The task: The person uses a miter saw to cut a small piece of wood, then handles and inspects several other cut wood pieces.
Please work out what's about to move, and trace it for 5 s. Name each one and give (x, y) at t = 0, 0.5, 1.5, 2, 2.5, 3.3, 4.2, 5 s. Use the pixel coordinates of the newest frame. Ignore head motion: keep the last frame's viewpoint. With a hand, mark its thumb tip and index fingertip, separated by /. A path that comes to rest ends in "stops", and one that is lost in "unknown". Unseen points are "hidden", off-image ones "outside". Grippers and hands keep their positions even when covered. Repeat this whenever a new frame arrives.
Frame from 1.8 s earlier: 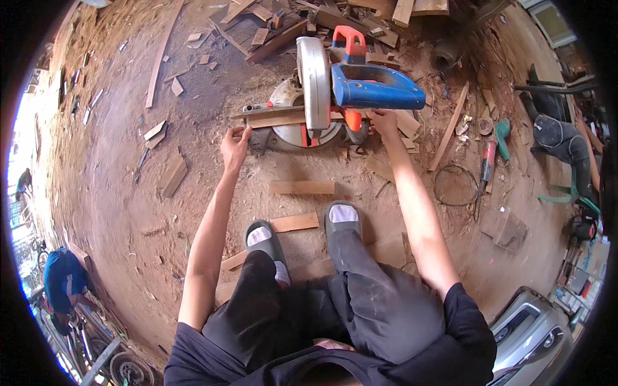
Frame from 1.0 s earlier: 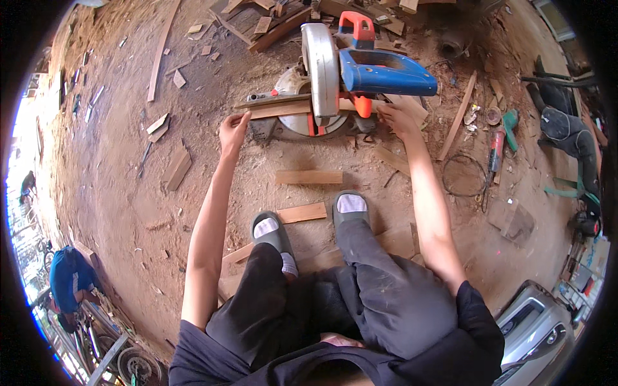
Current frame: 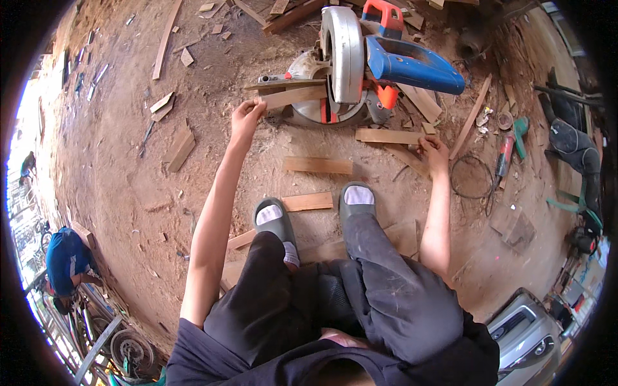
light wooden slat: (293, 96) (335, 167) (331, 172) (317, 166) (299, 155) (269, 137) (272, 138) (354, 142)
light wooden slat: hidden (334, 159) (330, 164) (386, 130) (384, 130) (341, 162) (312, 164) (317, 161)
light wooden slat: (388, 136) (378, 136) (378, 136) (378, 136) (378, 136) (340, 156) (312, 166) hidden
left hand: (265, 105)/(263, 103) (290, 170)/(290, 157) (290, 175)/(294, 162) (283, 167)/(285, 157) (267, 159)/(269, 150) (238, 150)/(238, 140) (242, 150)/(242, 141) (307, 177)/(306, 144)
right hand: (421, 139)/(421, 138) (378, 164)/(380, 163) (367, 169)/(371, 166) (417, 142)/(415, 142) (396, 143)/(406, 124) (365, 172)/(365, 154) (330, 179)/(332, 159) (380, 143)/(375, 141)

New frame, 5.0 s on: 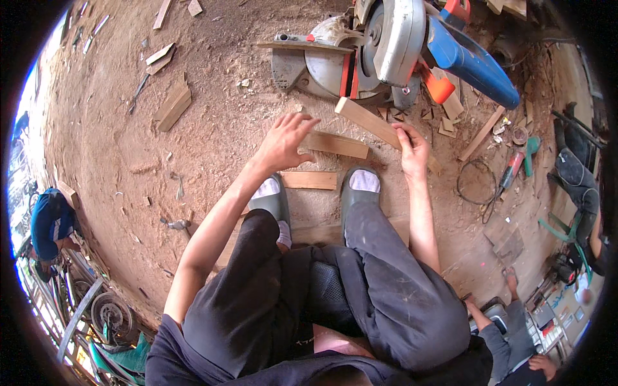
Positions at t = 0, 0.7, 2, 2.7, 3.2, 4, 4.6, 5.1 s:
light wooden slat: (370, 123) (342, 151) (319, 135) (301, 137) (288, 142) (295, 144) (297, 144) (267, 147)
light wooden slat: (335, 148) (335, 148) (323, 138) (303, 139) (289, 142) (298, 139) (302, 140) (275, 142)
short reddish wood piece: (309, 180) (309, 180) (309, 180) (309, 180) (309, 180) (309, 180) (316, 181) (365, 132)
left hand: (312, 153)/(318, 116) (295, 154)/(313, 118) (288, 138)/(297, 123) (275, 143)/(281, 126) (267, 152)/(271, 135) (268, 150)/(274, 135) (273, 150)/(278, 133) (247, 155)/(250, 137)
right hand: (397, 130)/(392, 126) (352, 164)/(358, 145) (342, 137)/(338, 132) (327, 136)/(321, 129) (312, 139)/(307, 132) (304, 170)/(298, 146) (335, 188)/(331, 170) (374, 150)/(379, 124)

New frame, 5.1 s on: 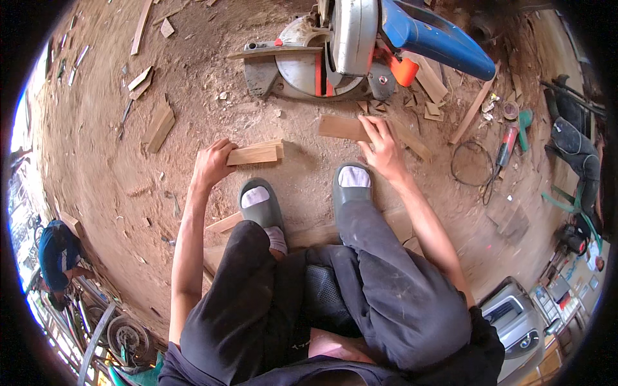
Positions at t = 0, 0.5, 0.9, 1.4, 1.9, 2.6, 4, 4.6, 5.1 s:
light wooden slat: (251, 155) (255, 154) (242, 156) (242, 156) (242, 156) (242, 156) (353, 130) (405, 137) (272, 159)
short reddish wood piece: (345, 128) (337, 136) (339, 147) (342, 152) (337, 147) (335, 150) (337, 175) (337, 184) (331, 194)
light wooden slat: (409, 139) (409, 139) (409, 139) (409, 139) (409, 139) (409, 139) (409, 139) (411, 143) (271, 150)
left hand: (235, 165)/(237, 147) (250, 163)/(251, 131) (304, 156)/(309, 137) (321, 169)/(322, 157) (317, 159)/(319, 149) (313, 155)/(318, 148) (328, 178)/(330, 167) (328, 184)/(333, 175) (327, 191)/(331, 181)
right hand: (360, 145)/(362, 118) (353, 149)/(356, 124) (367, 152)/(362, 144) (359, 136)/(360, 130) (372, 131)/(368, 126) (361, 134)/(354, 132) (359, 143)/(359, 120) (404, 146)/(414, 131) (287, 165)/(284, 151)

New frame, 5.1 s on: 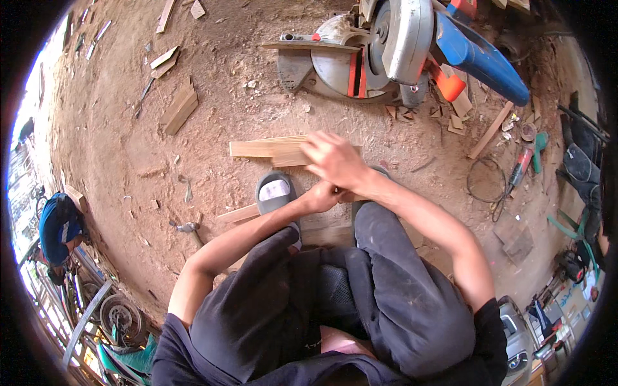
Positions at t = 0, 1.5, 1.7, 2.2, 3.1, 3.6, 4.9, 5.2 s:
light wooden slat: (299, 154) (265, 150) (263, 149) (368, 144) (364, 147) (365, 147) (373, 154) (390, 161)
short reddish wood piece: (355, 196) (374, 171) (364, 156) (360, 152) (361, 155) (362, 154) (372, 148) (387, 153)
light wooden slat: (297, 145) (266, 145) stops
left hand: (347, 193)/(351, 182) (345, 178)/(351, 161) (338, 171)/(339, 154) (341, 163)/(332, 132) (340, 167)/(332, 137) (340, 164)/(333, 135) (346, 155)/(344, 145) (360, 174)/(363, 159)
right hand: (312, 162)/(310, 148) (294, 160)/(289, 140) (293, 159)/(291, 139) (393, 156)/(397, 140) (387, 156)/(390, 140) (386, 157)/(389, 140) (393, 161)/(398, 147) (411, 155)/(410, 149)

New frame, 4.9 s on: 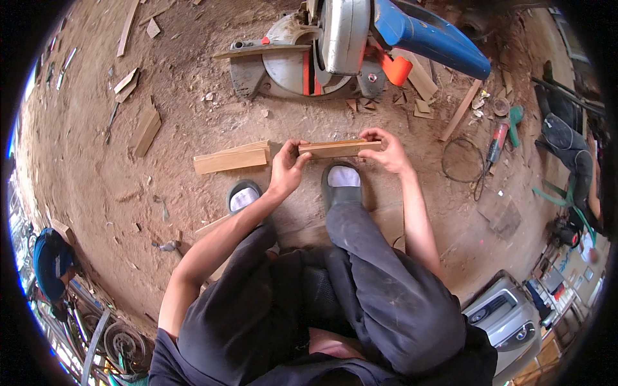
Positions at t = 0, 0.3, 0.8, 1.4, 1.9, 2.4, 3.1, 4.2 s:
light wooden slat: (339, 150) (356, 155) (333, 160) (307, 132) (311, 135) (316, 147) (311, 139) (307, 135)
short reddish wood piece: (336, 144) (352, 147) (338, 144) (320, 140) (324, 134) (325, 146) (315, 151) (319, 142)
dark pencil: (394, 153) (394, 153) (394, 153) (394, 153) (394, 153) (393, 157) (389, 147) (325, 130)
left hand: (311, 155)/(308, 144) (327, 172)/(328, 156) (328, 176)/(324, 165) (313, 149)/(313, 142) (318, 154)/(315, 145) (317, 159)/(309, 150) (312, 155)/(302, 130) (310, 160)/(309, 135)
right hand: (360, 154)/(363, 139) (376, 146)/(374, 140) (342, 143)/(339, 137) (321, 143)/(320, 138) (317, 147)/(320, 142) (398, 147)/(399, 142) (389, 152)/(390, 147) (325, 134)/(328, 137)

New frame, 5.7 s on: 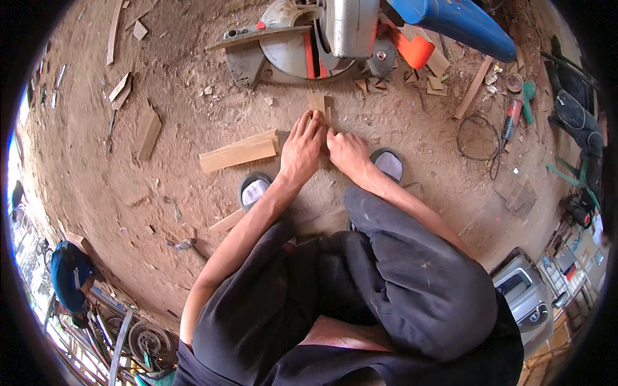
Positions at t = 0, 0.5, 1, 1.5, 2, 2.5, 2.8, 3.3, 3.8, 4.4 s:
light wooden slat: (318, 121) (318, 123) (316, 123) (316, 127) (369, 154) (428, 147) (433, 142) stops
short reddish wood piece: (327, 130) (328, 133) (326, 134) (324, 133) (324, 133) (323, 136) (334, 142) (307, 76) (309, 68) (311, 65)
dark pencil: (328, 130) (330, 145) (329, 165) hidden hidden hidden hidden hidden hidden hidden
miter saw with blue handle: (355, 29) (355, 29) (355, 29) (355, 29) (355, 29) (355, 29) (355, 29) (355, 29) outside (356, 12)
left hand: (314, 146)/(322, 121) (313, 145)/(319, 117) (314, 146)/(317, 115) (323, 147)/(305, 119) (353, 182)/(346, 139) (320, 157)/(317, 105) (327, 162)/(334, 105) (306, 105)/(302, 57) (313, 104)/(304, 47) (312, 100)/(306, 45)
right hand: (332, 141)/(332, 131) (335, 158)/(336, 154) (332, 180)/(336, 179) (363, 147)/(365, 150) (385, 131)/(394, 138) (422, 127)/(435, 117) (441, 118)/(458, 103) (415, 38)/outside (422, 53)/(438, 6) (415, 89)/(424, 53)

